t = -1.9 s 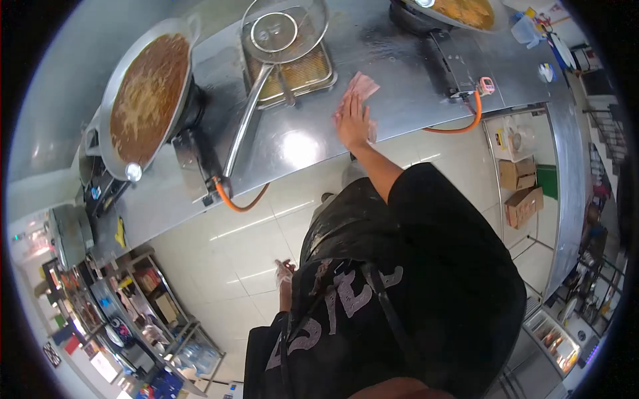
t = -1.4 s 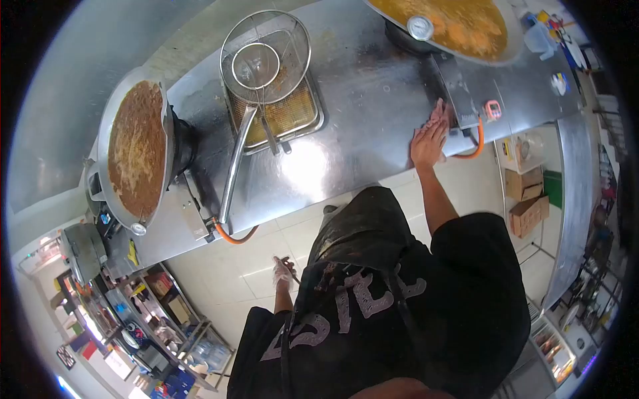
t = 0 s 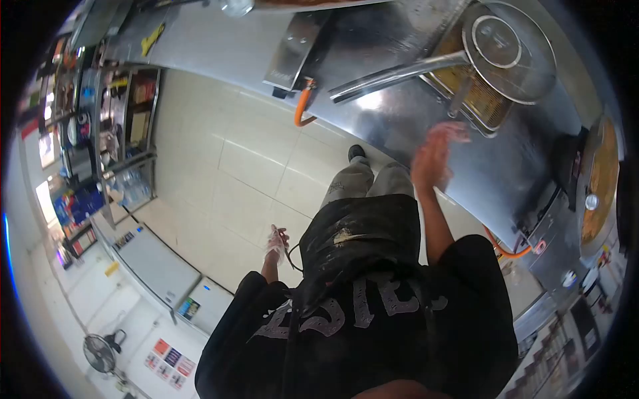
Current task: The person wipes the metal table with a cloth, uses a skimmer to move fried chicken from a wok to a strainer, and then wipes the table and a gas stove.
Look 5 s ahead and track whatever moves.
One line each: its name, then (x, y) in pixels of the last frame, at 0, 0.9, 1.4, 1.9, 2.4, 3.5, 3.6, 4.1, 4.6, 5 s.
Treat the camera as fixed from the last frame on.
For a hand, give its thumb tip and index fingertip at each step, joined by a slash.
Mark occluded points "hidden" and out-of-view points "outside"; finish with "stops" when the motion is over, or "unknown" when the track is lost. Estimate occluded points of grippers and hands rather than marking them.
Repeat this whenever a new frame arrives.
pink cloth: (444, 142) (484, 170) (432, 129) (509, 239) (531, 246) (558, 219) (549, 234) (550, 212) (547, 226) (546, 220)
red-handled scissors: (284, 239) (279, 235) (272, 221) (307, 206) (371, 212) (392, 246) (391, 245) (397, 249) stops
left hand: (271, 224)/(287, 229) (269, 218)/(283, 224) (265, 204)/(278, 213) (310, 185)/(316, 195) (380, 199)/(372, 206) (397, 230)/(398, 235) (396, 228)/(398, 233) (400, 235)/(402, 241) (399, 232)/(402, 236) (401, 238)/(402, 243)
right hand: (420, 147)/(439, 133) (473, 169)/(491, 172) (423, 154)/(434, 139) (509, 243)/(517, 245) (517, 249)/(528, 251) (555, 225)/(565, 222) (545, 242)/(554, 238) (549, 217)/(554, 207) (549, 237)/(557, 232) (548, 229)/(556, 225)

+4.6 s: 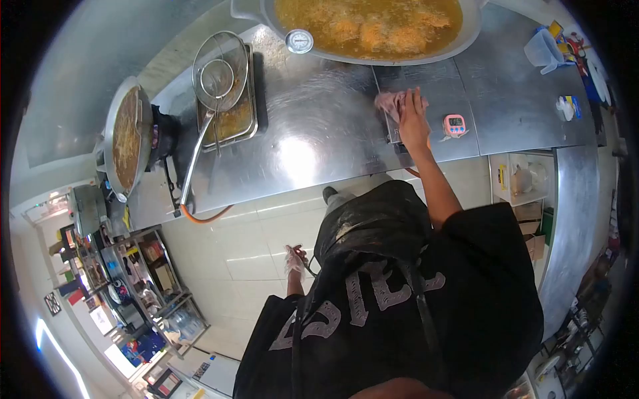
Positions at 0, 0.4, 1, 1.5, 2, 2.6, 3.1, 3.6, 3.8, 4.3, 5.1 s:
pink cloth: (395, 104) (395, 101) (389, 124) (407, 142) (439, 124) (453, 134) (442, 133) (436, 136) stops
red-handled scissors: (302, 257) (307, 261) (308, 257) (300, 250) (292, 245) (307, 239) (289, 199) (281, 181) stops
large long-handled mesh strainer: (221, 71) (221, 71) (221, 71) (221, 71) (221, 71) (221, 71) (221, 71) (221, 71) (221, 71) (210, 76) (173, 102)
small wire skimmer: (217, 78) (217, 78) (217, 78) (217, 78) (217, 78) (217, 78) (217, 78) (217, 78) (217, 78) (212, 80) (186, 91)
left hand: (286, 244)/(302, 245) (294, 247)/(308, 251) (291, 244)/(307, 245) (286, 232)/(301, 236) (279, 226)/(294, 230) (298, 225)/(311, 232) (266, 189)/(266, 185) (225, 195)/(210, 199) (182, 181)/(166, 182) (202, 189)/(213, 190) (194, 209)/(194, 210)
right hand: (405, 108)/(409, 93) (403, 104)/(409, 89) (396, 131)/(391, 114) (411, 161)/(406, 143) (438, 143)/(434, 133) (457, 157)/(452, 146) (450, 145)/(447, 137) (286, 155)/(281, 152) (229, 161)/(237, 159) (214, 119)/(218, 121) (204, 128)/(211, 142)

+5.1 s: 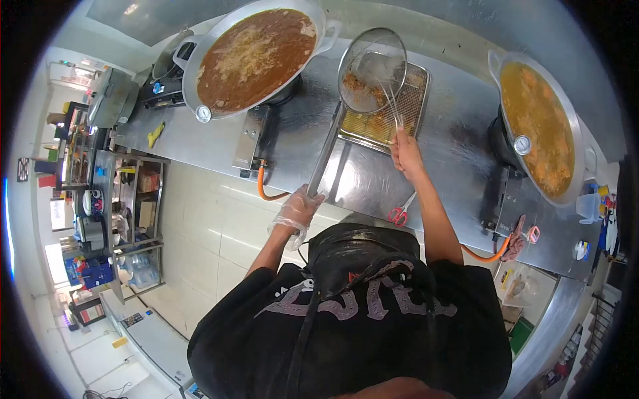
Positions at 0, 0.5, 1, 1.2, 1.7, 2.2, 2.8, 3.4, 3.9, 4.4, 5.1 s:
large long-handled mesh strainer: (372, 71) (385, 79) (392, 86) (389, 79) (395, 91) (395, 91) (443, 124) (441, 117) (463, 148) (556, 109) (589, 156)
small wire skimmer: (377, 70) (382, 91) (379, 89) (378, 86) (390, 90) (390, 90) (430, 120) (465, 105) (599, 135) (592, 169) (566, 186)
metal tray with wire rack: (384, 104) (384, 104) (384, 104) (384, 104) (381, 107) (393, 119) (427, 135) stops
left hand: (321, 195)/(310, 193) (317, 203)/(305, 198) (323, 216)/(311, 212) (332, 212)/(327, 212) (318, 157)/(334, 163) (341, 143)/(344, 142) (375, 193)/(376, 204) (376, 205)/(366, 206) (399, 246)/(401, 245) (463, 249)/(450, 236) (558, 207)/(546, 208)
right hand: (400, 128)/(394, 144) (401, 155)/(393, 173) (406, 151)/(402, 161) (395, 154)/(399, 157) (412, 151)/(415, 150) (418, 162)/(422, 161) (398, 191)/(416, 181) (472, 200)/(464, 200) (592, 213)/(588, 212) (598, 215)/(600, 214) (596, 208)/(597, 213)

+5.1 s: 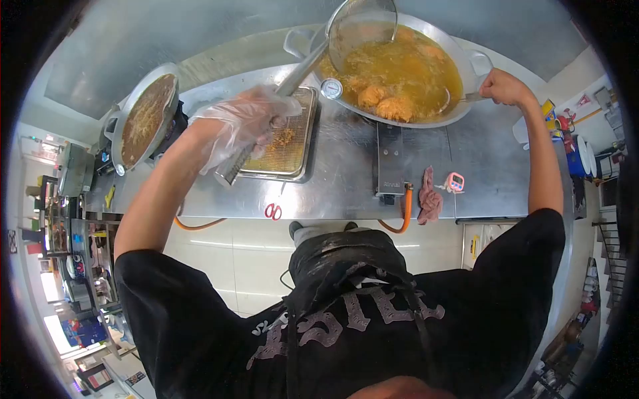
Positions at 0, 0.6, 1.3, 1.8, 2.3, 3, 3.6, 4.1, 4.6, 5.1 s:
large long-handled mesh strainer: (361, 32) (353, 32) (360, 24) (351, 6) (345, 9) (365, 47) (365, 38) (363, 33) (374, 40) (381, 51)
small wire skimmer: (431, 100) (459, 56) (411, 51) (399, 57) (397, 54) (392, 30) (417, 9) (452, 34) (434, 85) (439, 62)
batch of fried chicken pieces: (391, 85) (391, 85) (391, 85) (391, 85) (391, 85) (391, 85) (373, 44) (370, 43) (375, 48) (389, 56)
left hand: (295, 108)/(281, 120) (320, 110)/(317, 122) (347, 112)/(341, 119) (311, 112)/(307, 88) (317, 110)/(321, 96) (362, 102)/(363, 103) (348, 121)/(353, 121) (339, 138)/(340, 130) (359, 133)/(349, 135) (367, 140)/(368, 139)
right hand: (485, 93)/(493, 99) (496, 66)/(496, 66) (453, 59)/(459, 66) (445, 56)/(452, 63) (440, 52)/(446, 59) (449, 53)/(449, 53) (477, 46)/(477, 48) (489, 68)/(491, 69) (481, 83)/(482, 91) (491, 69)/(493, 79)

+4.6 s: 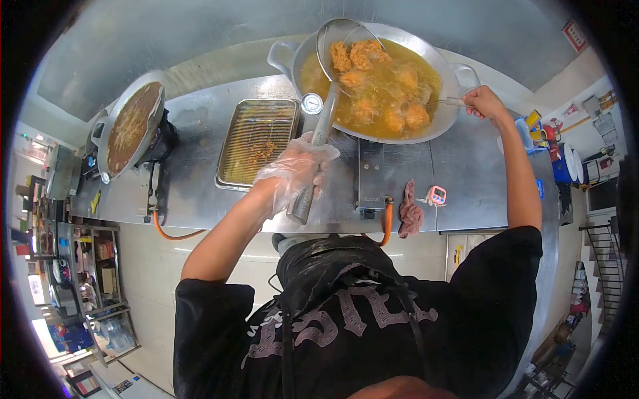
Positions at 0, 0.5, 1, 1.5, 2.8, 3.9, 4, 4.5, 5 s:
large long-handled mesh strainer: (354, 58) (361, 70) (369, 72) (365, 66) (337, 74) (350, 67) (347, 64) (336, 50) (335, 57)
small wire skimmer: (417, 100) (423, 77) (413, 61) (420, 40) (413, 91) (397, 5) (419, 8) (395, 103) (374, 111)
batch of fried chicken pieces: (359, 62) (373, 73) (379, 73) (373, 68) (346, 75) (361, 64) (358, 61) (346, 49) (347, 55)
left hand: (335, 154)/(325, 155) (343, 161)/(344, 160) (354, 178)/(360, 180) (337, 168)/(333, 171) (332, 176)/(336, 178) (317, 184)/(313, 190) (315, 184)/(322, 181) (303, 162)/(317, 153) (306, 164)/(311, 164)
right hand: (465, 98)/(465, 106) (475, 84)/(478, 94) (455, 83)/(457, 82) (476, 85)/(473, 80) (481, 66)/(481, 72) (475, 55)/(472, 50) (487, 60)/(483, 57) (445, 119)/(442, 125) (461, 120)/(455, 124)

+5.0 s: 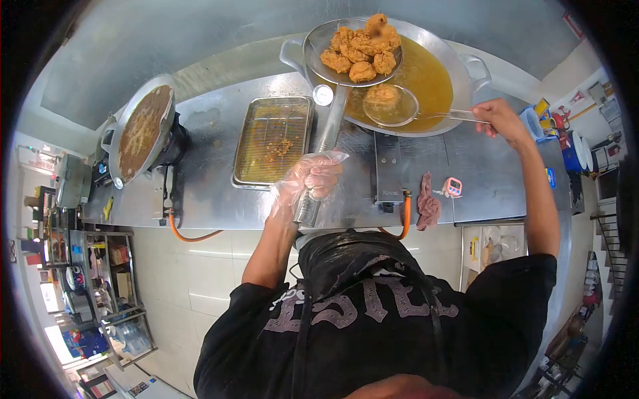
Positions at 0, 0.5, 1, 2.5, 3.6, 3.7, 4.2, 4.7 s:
large long-handled mesh strainer: (352, 52) (363, 62) (382, 76) (405, 50) (396, 72) (380, 78) (238, 123) (113, 200)
small wire skimmer: (390, 105) (416, 35) (388, 28) hidden (453, 33) (451, 35) (413, 24) (209, 67)
batch of fried chicken pieces: (362, 50) (367, 64) (386, 74) (407, 51) (401, 71) (385, 80) (242, 124) (114, 202)
left hand: (329, 158)/(335, 158) (349, 171)/(339, 178) (354, 186)/(350, 191) (344, 152)/(336, 161) (360, 189)/(362, 197) (357, 191)/(346, 203) (246, 223)/(236, 234) (152, 268)/(153, 269)
right hand: (476, 110)/(470, 115) (507, 32)/(507, 40) (474, 75)/(463, 55) (507, 36)/(506, 34) (507, 91)/(505, 81) (506, 94)/(506, 83) (486, 82)/(488, 75) (257, 103)/(274, 81)

